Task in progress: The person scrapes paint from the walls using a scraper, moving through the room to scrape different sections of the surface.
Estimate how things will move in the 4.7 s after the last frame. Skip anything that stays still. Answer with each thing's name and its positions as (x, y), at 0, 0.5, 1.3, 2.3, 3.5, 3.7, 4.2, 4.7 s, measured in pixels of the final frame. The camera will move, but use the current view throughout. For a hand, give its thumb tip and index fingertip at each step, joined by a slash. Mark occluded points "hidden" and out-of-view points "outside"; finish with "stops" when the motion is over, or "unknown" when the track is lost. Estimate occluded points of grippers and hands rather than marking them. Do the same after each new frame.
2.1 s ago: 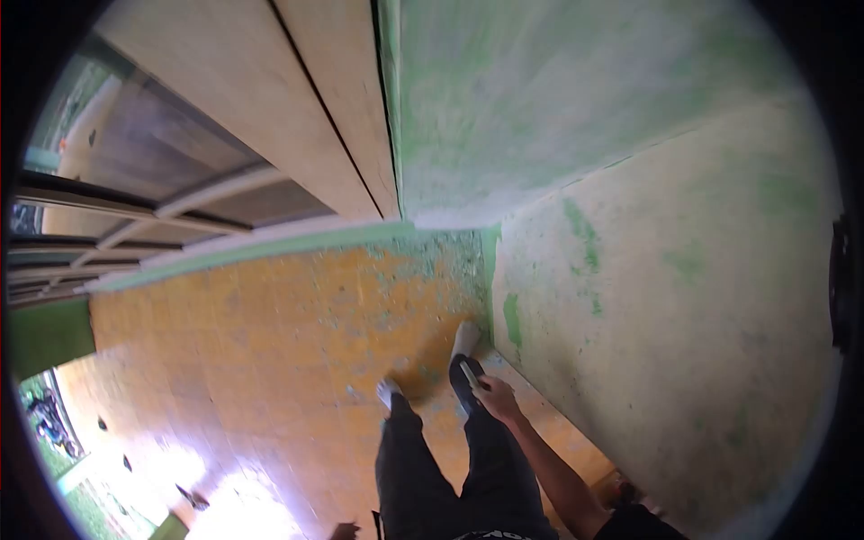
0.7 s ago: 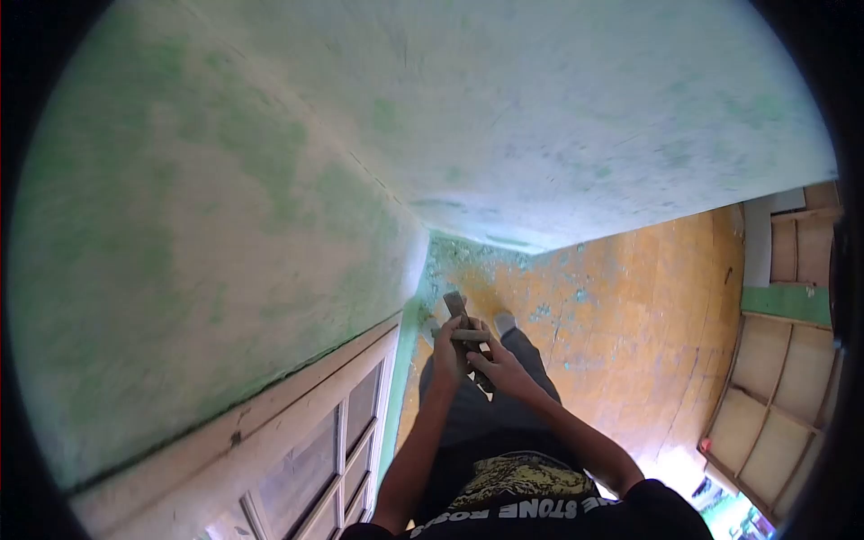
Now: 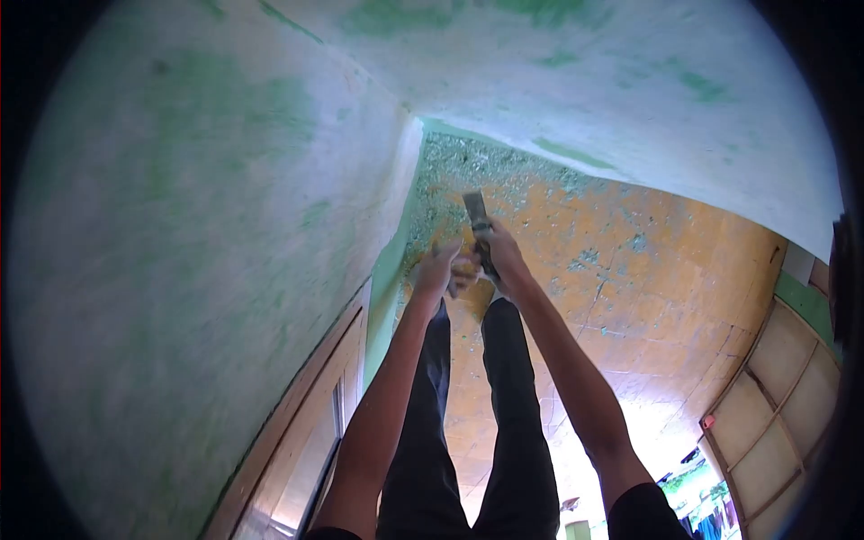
paint scraper with dark handle: (482, 236) (457, 150) (451, 158) (449, 157) (437, 152) stops
folded strip of sandpaper: (444, 270) (436, 157) (431, 277) (417, 189) (418, 137) stops
left hand: (460, 242)/(469, 254) (452, 131)/(450, 140) (441, 271)/(443, 280) (428, 163)/(436, 170) (439, 138)/(447, 132) (436, 135)/(444, 129) (435, 131)/(440, 131) (436, 140)/(442, 138)
right hand: (478, 230)/(473, 226) (452, 138)/(452, 138) (447, 152)/(447, 145) (445, 155)/(444, 146) (439, 157)/(435, 144) stops

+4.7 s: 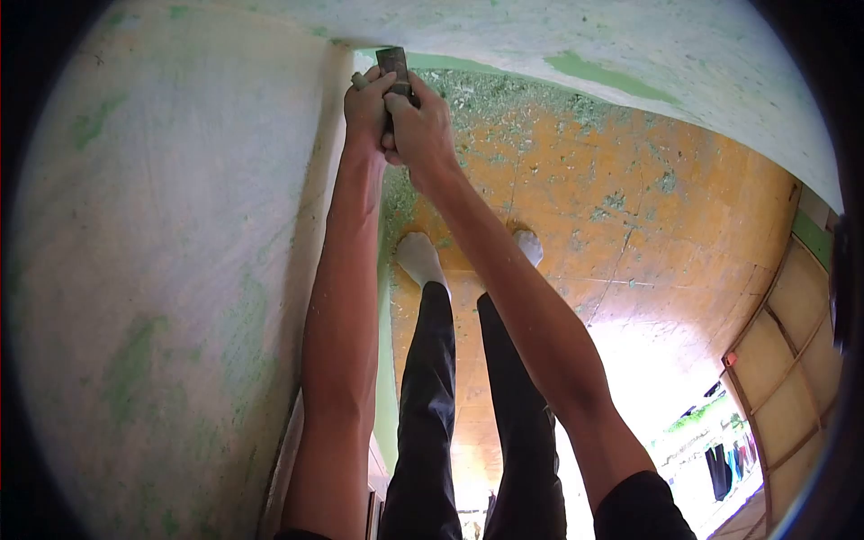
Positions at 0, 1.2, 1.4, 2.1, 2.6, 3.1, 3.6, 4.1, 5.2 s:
paint scraper with dark handle: (397, 92) (399, 93) (416, 123) (386, 105) (381, 103) (377, 101) (371, 107) (361, 101) (476, 255)
folded strip of sandpaper: (360, 82) (367, 83) (384, 160) (410, 291) (410, 295) (404, 287) (414, 289) (407, 287) (443, 308)
left hand: (391, 77)/(400, 72) (399, 68)/(417, 65) (389, 118)/(392, 107) (414, 288)/(415, 278) (416, 292)/(417, 288) (411, 284)/(412, 281) (420, 288)/(423, 286) (414, 284)/(414, 284) (450, 264)/(463, 268)
right hand: (393, 101)/(384, 80) (387, 89)/(391, 80) (403, 104)/(399, 99) (379, 77)/(382, 78) (379, 73)/(379, 75) (375, 73)/(375, 75) (362, 79)/(364, 82) (351, 76)/(354, 79) (474, 266)/(471, 250)

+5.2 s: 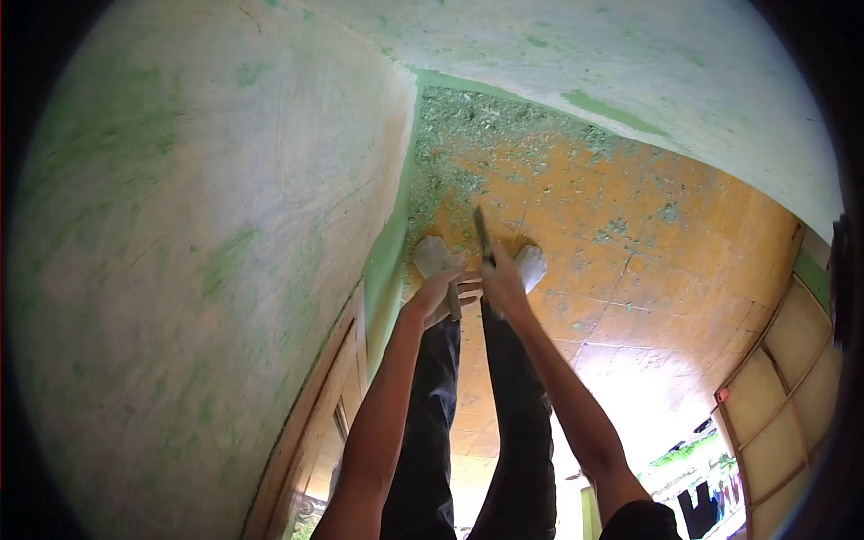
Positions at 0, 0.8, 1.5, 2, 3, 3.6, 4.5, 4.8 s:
paint scraper with dark handle: (487, 254) (507, 296) (472, 117) (476, 122) (472, 121) (472, 123) (484, 119) (472, 122)
folded strip of sandpaper: (454, 298) (521, 313) (620, 256) (652, 257) (652, 248) (638, 262) (642, 250) (641, 251)
left hand: (464, 259)/(474, 266) (491, 261)/(513, 269) (462, 81)/(438, 74) (456, 79)/(452, 79) (457, 80)/(459, 81) (458, 79)/(461, 82) (458, 80)/(447, 75) (452, 84)/(439, 79)
right hand: (485, 263)/(483, 250) (512, 314)/(514, 296) (625, 261)/(622, 259) (655, 263)/(653, 258) (655, 255)/(650, 250) (642, 268)/(637, 263) (645, 258)/(640, 250) (643, 258)/(638, 252)

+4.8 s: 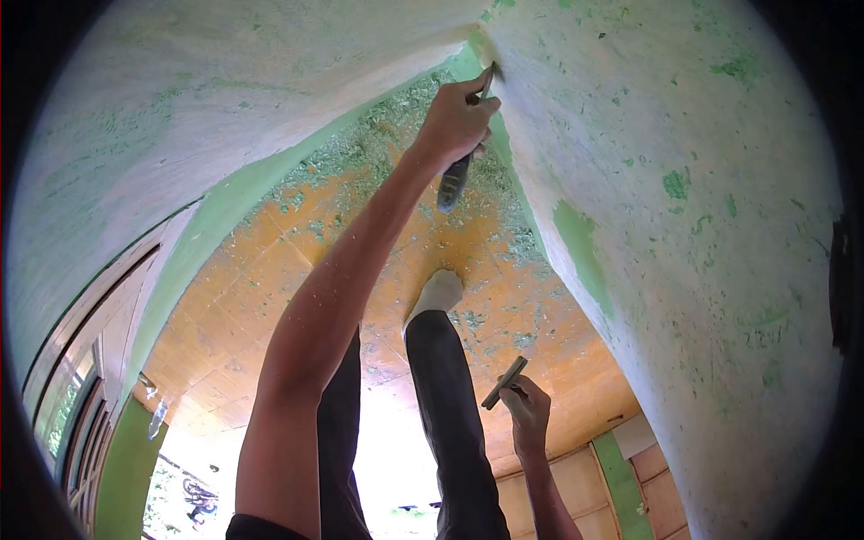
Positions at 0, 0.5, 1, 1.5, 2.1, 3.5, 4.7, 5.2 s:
paint scraper with dark handle: (466, 142) (461, 134) (458, 124) (463, 122) (455, 122) (366, 496) (493, 83) (493, 86)
folded strip of sandpaper: (505, 383) (506, 379) (507, 374) (507, 374) (503, 375) (364, 526) (403, 466) (388, 471)
left hand: (496, 95)/(486, 78) (497, 95)/(490, 85) (496, 77)/(491, 78) (480, 76)/(476, 55) (476, 79)/(469, 64) (345, 476)/(379, 476) (398, 458)/(407, 447) (389, 456)/(399, 445)
right hand: (503, 391)/(500, 381) (504, 389)/(503, 380) (505, 383)/(504, 373) (506, 384)/(506, 375) (503, 383)/(502, 374) (404, 499)/(411, 463) (466, 61)/(478, 56) (461, 70)/(461, 51)

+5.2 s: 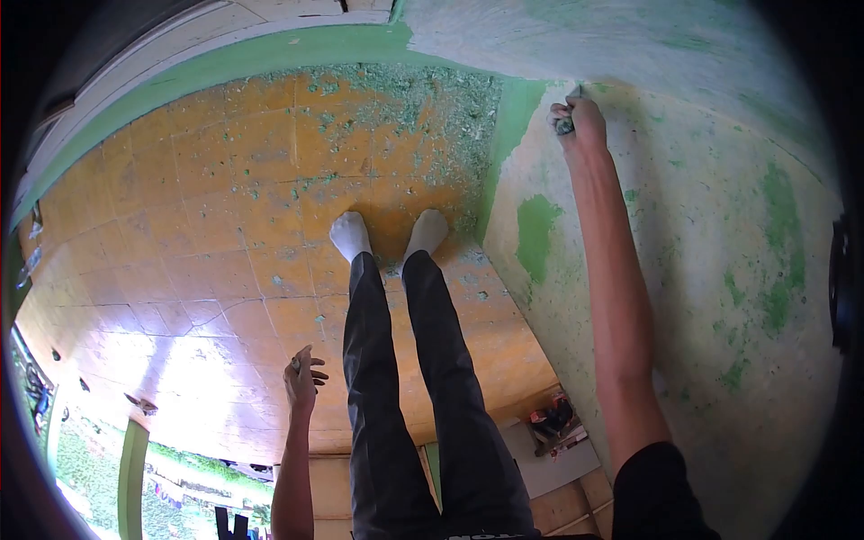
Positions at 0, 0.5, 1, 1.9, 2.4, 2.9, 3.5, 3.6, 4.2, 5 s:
paint scraper with dark handle: (567, 115) (522, 97) (488, 162) (400, 281) (515, 188) (504, 162) (500, 165) (507, 178) (502, 162) (507, 166)
folded strip of sandpaper: (296, 371) (296, 358) (331, 320) (450, 282) (462, 282) (454, 268) (467, 258) (470, 258) (476, 260) (483, 258)
left hand: (306, 351)/(313, 346) (304, 344)/(312, 341) (336, 322)/(341, 321) (407, 249)/(394, 239) (532, 172)/(528, 149) (526, 145)/(523, 132) (523, 148)/(522, 136) (526, 154)/(525, 142) (533, 138)/(526, 138) (531, 144)/(529, 132)
right hand: (560, 98)/(566, 90) (531, 84)/(536, 80) (490, 144)/(484, 151) (451, 285)/(443, 281) (462, 278)/(451, 276) (457, 269)/(447, 268) (471, 259)/(460, 256) (473, 258)/(462, 255) (480, 261)/(469, 259) (486, 259)/(474, 256)

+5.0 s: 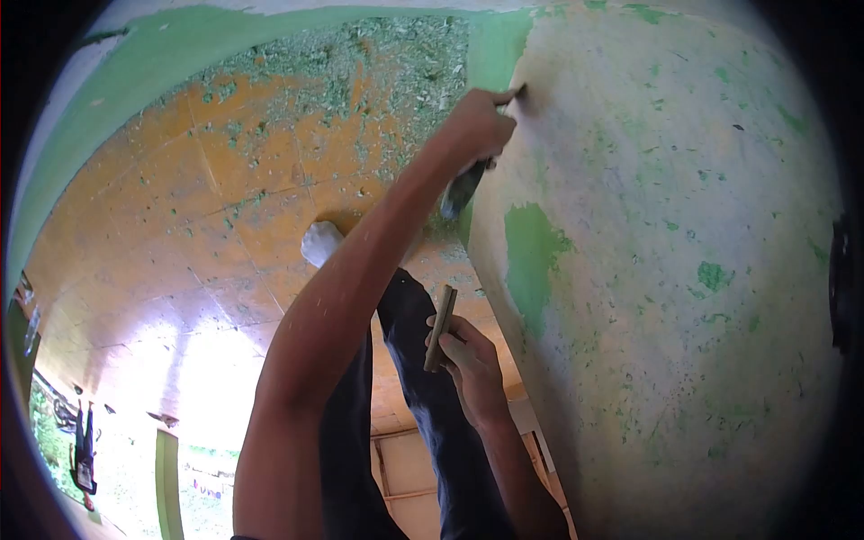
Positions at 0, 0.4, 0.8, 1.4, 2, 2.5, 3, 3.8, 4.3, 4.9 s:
paint scraper with dark handle: (481, 158) (473, 156) (466, 164) (449, 203) (470, 176) (476, 186) (451, 188) (453, 181) (456, 175) (457, 163)
folded strip of sandpaper: (440, 328) (438, 328) (436, 330) (433, 346) (425, 344) (442, 339) (446, 338) (457, 336) stops
left hand: (518, 118)/(513, 96) (504, 129)/(502, 114) (501, 139)/(500, 127) (477, 178)/(472, 151) (490, 153)/(500, 127) (492, 160)/(495, 166) (474, 174)/(474, 152) (482, 171)/(487, 150) (485, 155)/(487, 140) (493, 139)/(498, 125)
right hand: (443, 333)/(428, 322) (445, 332)/(431, 320) (439, 335)/(427, 325) (438, 351)/(424, 339) (429, 348)/(416, 338) (445, 346)/(432, 335) (450, 344)/(436, 331) (463, 343)/(449, 329) stops

